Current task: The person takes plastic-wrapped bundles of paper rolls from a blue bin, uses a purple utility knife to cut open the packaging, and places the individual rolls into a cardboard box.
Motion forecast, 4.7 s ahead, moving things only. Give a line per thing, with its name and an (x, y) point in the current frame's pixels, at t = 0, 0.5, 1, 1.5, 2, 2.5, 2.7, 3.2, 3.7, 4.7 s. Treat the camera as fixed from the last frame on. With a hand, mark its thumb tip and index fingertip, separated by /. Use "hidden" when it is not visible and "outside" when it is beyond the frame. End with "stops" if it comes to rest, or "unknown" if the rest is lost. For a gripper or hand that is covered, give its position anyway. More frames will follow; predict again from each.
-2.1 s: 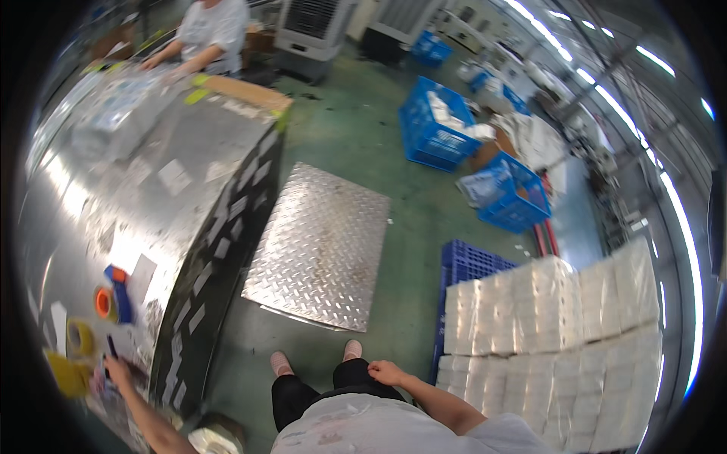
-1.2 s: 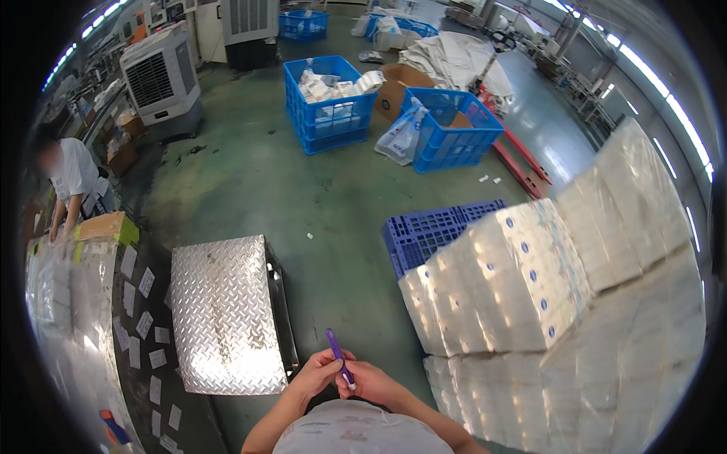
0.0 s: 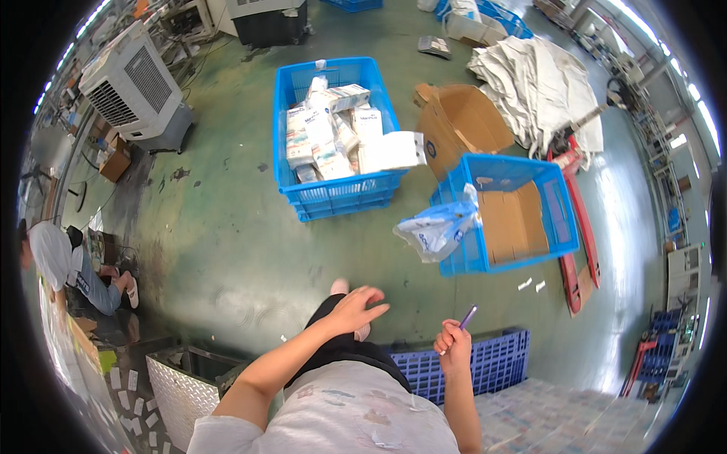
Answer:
purple utility knife: (465, 321) (440, 158) (412, 129) (542, 103) (490, 37) (459, 55) (449, 48) (426, 32) (480, 14) (499, 48)
clear-sided pack of paper rolls: (392, 152) (392, 152) (399, 141) (446, 89) (432, 74) (403, 68) (388, 72) (401, 68) (449, 52) (478, 73)
left hand: (386, 309)/(380, 299) (393, 178)/(391, 186) (374, 171)/(397, 170) (428, 85)/(434, 92) (425, 81)/(419, 81) (392, 78)/(397, 72) (369, 72)/(379, 71) (378, 69)/(392, 72) (427, 45)/(423, 53) (461, 54)/(461, 49)
right hand: (450, 325)/(446, 325) (430, 159)/(440, 151) (413, 139)/(416, 142) (541, 99)/(535, 110) (495, 38)/(489, 43) (468, 59)/(466, 58) (496, 149)/(497, 147) (426, 36)/(429, 27) (479, 19)/(474, 15) (491, 54)/(489, 50)

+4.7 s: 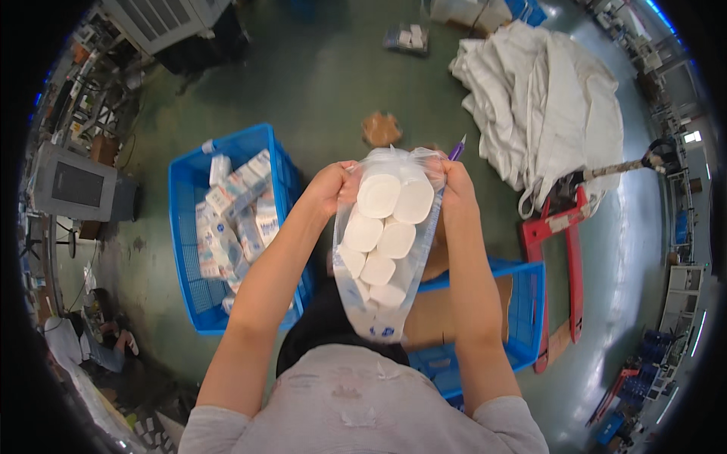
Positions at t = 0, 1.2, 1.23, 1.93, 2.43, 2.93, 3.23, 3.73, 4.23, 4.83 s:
purple utility knife: (457, 151) (405, 257) (408, 263) (428, 270) (420, 265) (410, 261) hidden hidden hidden hidden
clear-sided pack of paper rolls: (384, 238) (374, 234) (374, 236) (393, 241) (392, 254) (404, 234) (398, 227) hidden hidden hidden
printed pack of paper rolls: hidden hidden hidden hidden hidden hidden hidden hidden (197, 285) (230, 306)
left hand: (357, 187)/(358, 174) (345, 213)/(347, 220) (344, 211)/(345, 219) (362, 229)/(365, 225) (370, 240)/(374, 241) (376, 242)/(379, 240) (384, 227)/(390, 228) (242, 241)/(219, 243) (262, 248)/(246, 241) (238, 297)/(222, 314)
right hand: (432, 170)/(431, 158) (402, 258)/(404, 263) (404, 264)/(407, 270) (420, 272)/(415, 268) (409, 273)/(403, 271) (425, 241)/(421, 239) (433, 249)/(426, 250) (482, 286)/(480, 296) (495, 282)/(497, 292) (436, 243)/(439, 240)

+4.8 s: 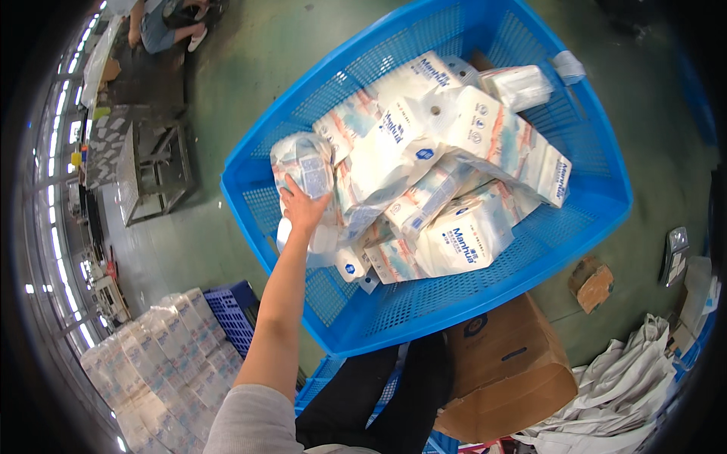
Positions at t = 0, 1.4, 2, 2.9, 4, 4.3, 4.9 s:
printed pack of paper rolls: (304, 187) hidden hidden hidden (457, 427) (467, 417) (471, 411)

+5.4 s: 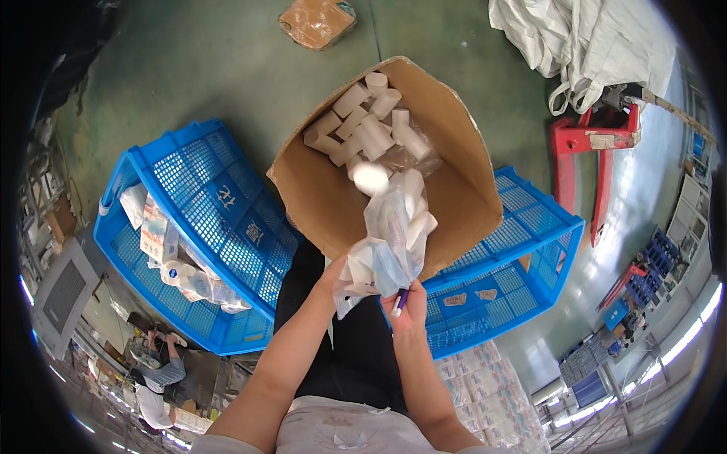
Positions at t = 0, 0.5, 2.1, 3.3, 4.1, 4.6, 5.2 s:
purple utility knife: (401, 301) (406, 322) hidden (253, 371) hidden hidden hidden
printed pack of paper rolls: (389, 244) (372, 248) hidden hidden hidden hidden hidden
printed pack of paper rolls: hidden hidden (189, 285) (212, 331) (139, 405) (120, 396) outside
left hand: (358, 246)/(373, 244) (343, 242)/(359, 236) (175, 254)/(175, 257) (219, 342)/(210, 319) (175, 429)/(140, 393) (142, 417)/(105, 375) (139, 448)/(100, 405)
right hand: (408, 275)/(400, 260) (399, 299)/(392, 277) (449, 303)/(446, 295) (269, 383)/(268, 376) unknown

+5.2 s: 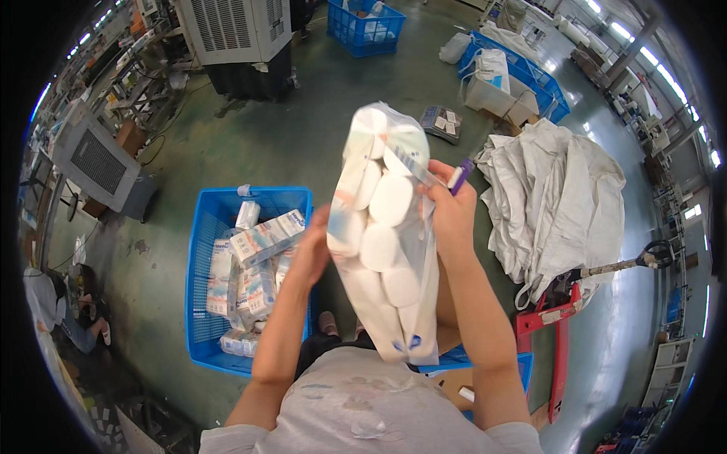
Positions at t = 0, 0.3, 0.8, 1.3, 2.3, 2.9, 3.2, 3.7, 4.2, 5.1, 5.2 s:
purple utility knife: (460, 178) (465, 195) (513, 245) (532, 282) (442, 305) (435, 328) (432, 338) (427, 353) (430, 349) (443, 346) (448, 355)
printed pack of paper rolls: (384, 233) (402, 222) (425, 269) (446, 306) (389, 352) (370, 347) (373, 348) (375, 347) (380, 346) (415, 334) (416, 338)
left hand: (335, 234)/(339, 206) (361, 202)/(350, 148) (375, 200)/(378, 199) (429, 252)/(447, 234) (396, 314)/(399, 315) (378, 294)/(374, 297) (374, 298)/(372, 303) (377, 303)/(375, 307) (370, 307)/(373, 310) (381, 300)/(385, 299) (383, 302)/(390, 304)
right hand: (423, 186)/(418, 165) (424, 210)/(419, 190) (484, 259)/(482, 237) (507, 297)/(506, 268) (432, 320)/(429, 311) (404, 344)/(397, 354) (420, 353)/(409, 362) (423, 354)/(420, 362) (417, 353)/(409, 355) (442, 343)/(438, 345) (443, 352)/(441, 355)

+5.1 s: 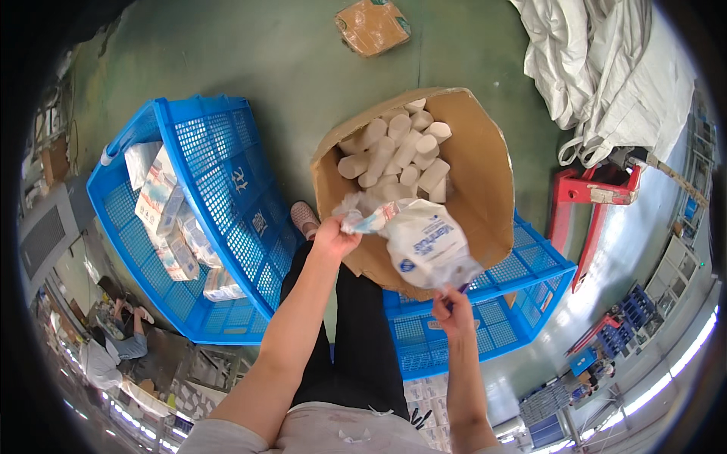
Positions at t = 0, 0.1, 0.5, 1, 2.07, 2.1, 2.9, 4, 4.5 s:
purple utility knife: (454, 295) (462, 306) hidden hidden (84, 374) (80, 381) outside (441, 329) (383, 224)
printed pack of paper rolls: (418, 238) (420, 246) (485, 335) hidden hidden hidden hidden (396, 426) hidden
printed pack of paper rolls: (158, 193) (158, 193) (158, 193) (167, 176) (134, 404) (137, 409) (113, 381) (298, 416) (332, 300)
left hand: (347, 215)/(355, 209) (348, 227)/(362, 223) (239, 251)/(250, 252) (173, 181)/(185, 175) (142, 379)/(130, 349) (139, 379)/(126, 349) (89, 358)/(81, 320) (250, 306)/(301, 270) (339, 245)/(343, 204)
right hand: (453, 289)/(447, 294) (454, 301)/(452, 305) (496, 357)/(496, 356) (540, 362)/(537, 355) (88, 388)/(83, 372) (84, 393)/(78, 378) unknown

